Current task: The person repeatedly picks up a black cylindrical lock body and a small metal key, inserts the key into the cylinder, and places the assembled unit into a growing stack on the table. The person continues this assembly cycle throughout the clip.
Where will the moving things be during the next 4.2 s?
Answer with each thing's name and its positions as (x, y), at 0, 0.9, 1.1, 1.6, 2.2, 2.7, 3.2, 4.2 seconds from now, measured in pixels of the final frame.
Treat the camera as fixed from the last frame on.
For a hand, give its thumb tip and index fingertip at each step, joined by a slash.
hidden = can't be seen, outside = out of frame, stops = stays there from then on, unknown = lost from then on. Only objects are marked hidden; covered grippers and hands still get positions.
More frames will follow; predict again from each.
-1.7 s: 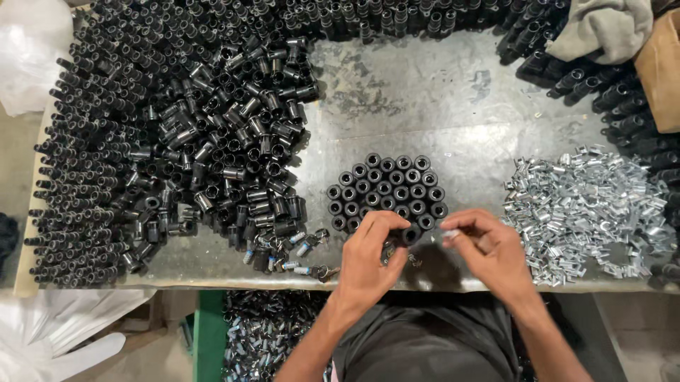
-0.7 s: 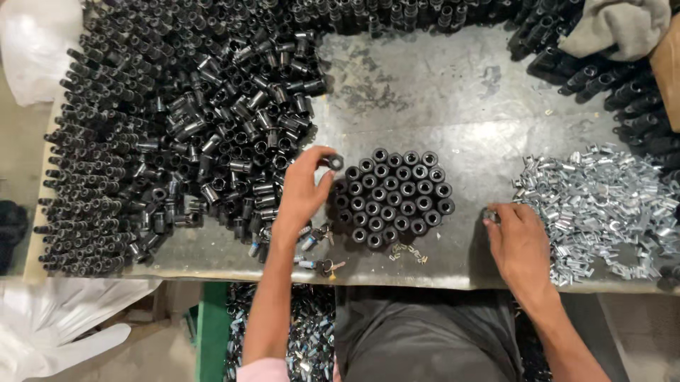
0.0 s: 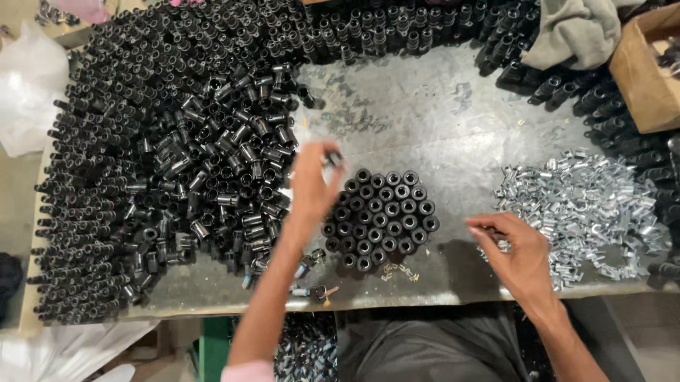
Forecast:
black cylindrical lock body: (333, 158) (360, 247) (318, 173) (337, 189) (337, 189) (337, 189) hidden hidden
black cylindrical lock body: (306, 97) (306, 97) (306, 97) (301, 87) (407, 251) (401, 281) (343, 175) (349, 164)
left hand: (340, 164)/(334, 150) (371, 238)/(360, 221) (332, 182)/(326, 168) (318, 98)/(314, 85) (403, 251)/(400, 230) (404, 286)/(402, 260) (353, 167)/(349, 161) (354, 167)/(353, 154)
right hand: (471, 229)/(468, 218) (437, 265)/(439, 241) (477, 236)/(483, 221) (483, 236)/(483, 227) (457, 245)/(450, 232) (413, 304)/(412, 274) (438, 243)/(445, 233) (460, 238)/(464, 232)

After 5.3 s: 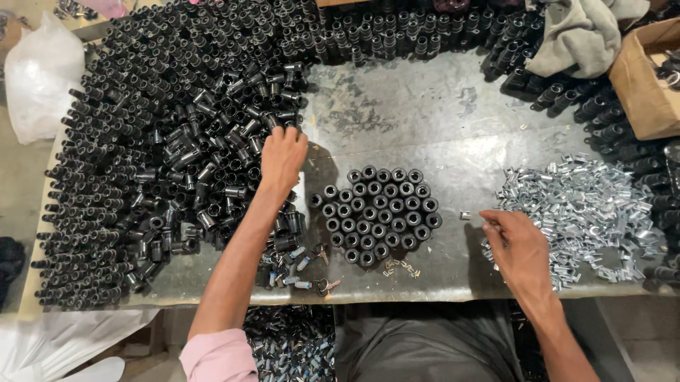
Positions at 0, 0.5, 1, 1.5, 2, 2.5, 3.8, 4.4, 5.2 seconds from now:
black cylindrical lock body: hidden (293, 131) (390, 237) (387, 259) (334, 175) (338, 180) stops
black cylindrical lock body: hidden hidden hidden hidden (285, 158) (280, 163) (392, 263) (457, 189) (426, 180)
black cylindrical lock body: hidden hidden hidden hidden hidden hidden (295, 222) (307, 228) (323, 236)
left hand: (291, 155)/(298, 145) (301, 148)/(305, 139) (387, 247)/(387, 224) (398, 256)/(390, 242) (340, 169)/(337, 167) (285, 175)/(287, 167) (395, 265)/(387, 255) (332, 220)/(315, 218) (332, 246)/(324, 229)
right hand: (487, 225)/(485, 214) (474, 238)/(473, 229) (434, 255)/(429, 243) (401, 275)/(403, 250) (458, 218)/(464, 207) (464, 222)/(464, 215) (405, 273)/(406, 253) (457, 199)/(462, 179) (481, 230)/(482, 215)

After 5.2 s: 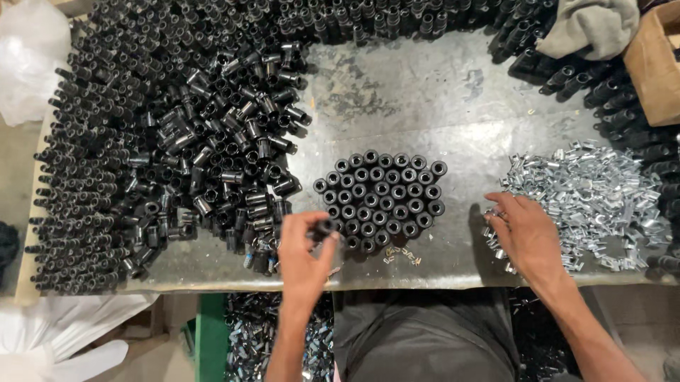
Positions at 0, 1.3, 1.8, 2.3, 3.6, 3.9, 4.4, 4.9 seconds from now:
black cylindrical lock body: (324, 226) (424, 284) (477, 206) (445, 178) stops
black cylindrical lock body: (286, 187) (286, 187) (286, 187) (278, 181) (402, 276) (405, 271) (414, 144) (393, 144)
small silver metal piece: hidden hidden hidden (483, 207) (412, 274) (413, 264) hidden hidden
left hand: (333, 235)/(324, 218) (429, 283)/(423, 265) (429, 285)/(410, 261) (288, 191)/(285, 182) (403, 272)/(391, 266) (412, 273)/(399, 262) (310, 235)/(313, 213) (296, 224)/(284, 206)
right hand: (487, 219)/(488, 203) (431, 292)/(436, 272) (476, 221)/(489, 201) (483, 210)/(484, 196) (415, 275)/(409, 264) (420, 278)/(419, 260) (415, 156)/(418, 135) (497, 185)/(502, 176)

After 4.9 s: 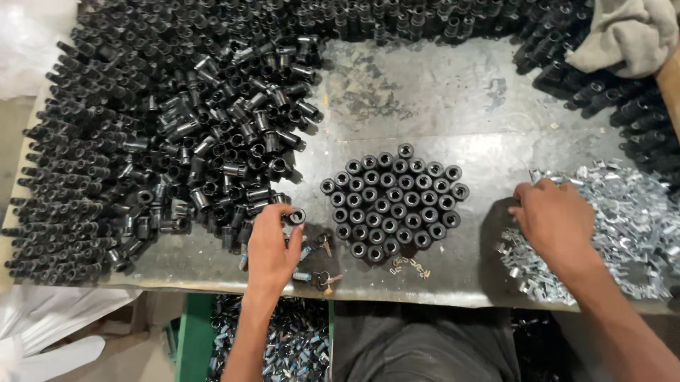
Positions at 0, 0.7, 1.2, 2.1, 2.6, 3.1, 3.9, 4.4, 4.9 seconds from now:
black cylindrical lock body: (294, 216) (427, 264) (430, 273) (382, 150) (402, 155) stops
black cylindrical lock body: hidden hidden hidden hidden (307, 93) (387, 202) (431, 268) (434, 261) (382, 152)
left hand: (303, 227)/(293, 208) (421, 274)/(417, 253) (423, 285)/(419, 258) (391, 161)/(391, 142) (321, 118)/(326, 104) (389, 215)/(390, 190) (431, 278)/(425, 257) (434, 265)/(432, 241) (367, 130)/(355, 135)
right hand: (512, 204)/(516, 195) (449, 269)/(441, 251) (426, 306)/(425, 275) (519, 210)/(534, 200) (505, 214)/(510, 202) (493, 224)/(491, 214) (437, 281)/(441, 261) (446, 285)/(451, 252) (500, 243)/(509, 236)

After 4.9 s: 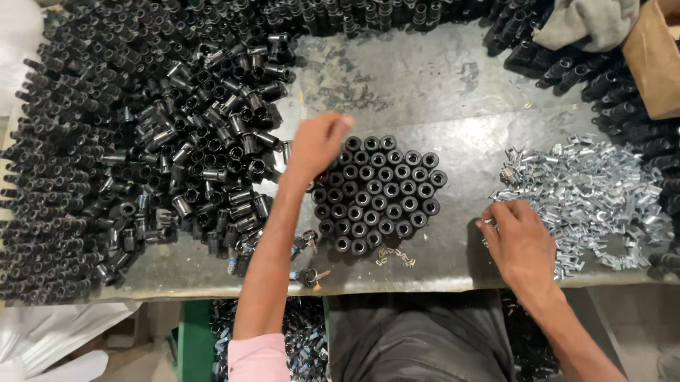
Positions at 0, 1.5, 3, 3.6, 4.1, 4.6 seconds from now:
black cylindrical lock body: (288, 153) (416, 245) (335, 145) stops
black cylindrical lock body: hidden hidden (314, 151) (397, 244) (397, 252) (422, 152)
left hand: (343, 120)/(333, 126) (414, 260)/(416, 235) (314, 164)/(307, 151) (392, 251)/(395, 227) (398, 250)/(391, 241) (366, 194)/(356, 174)
right hand: (481, 223)/(490, 216) (434, 257)/(431, 242) (487, 222)/(484, 209) (414, 248)/(411, 236) (413, 256)/(412, 240) (433, 162)/(438, 142)

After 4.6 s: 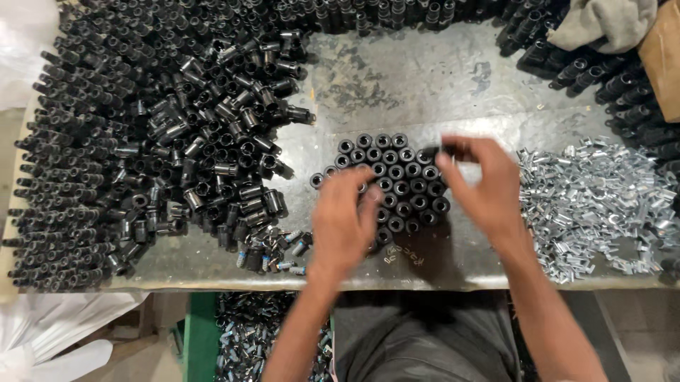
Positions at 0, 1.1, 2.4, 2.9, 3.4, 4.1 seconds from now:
black cylindrical lock body: (430, 155) (415, 144) stops
black cylindrical lock body: (299, 114) (411, 244) (413, 255) (452, 180) (433, 144) (433, 144)
black cylindrical lock body: hidden (285, 119) (285, 119) (285, 119) (293, 128) (413, 238)
small silver metal piece: hidden (481, 212) (430, 246) hidden hidden hidden
left hand: (373, 195)/(364, 176) (407, 256)/(403, 229) (422, 268)/(430, 241) (358, 190)/(359, 163) (297, 136)/(293, 119) (414, 240)/(410, 220)
right hand: (440, 165)/(447, 144) (484, 216)/(483, 205) (429, 270)/(429, 248) (451, 191)/(460, 168) (485, 165)/(488, 158) (440, 242)/(434, 227)

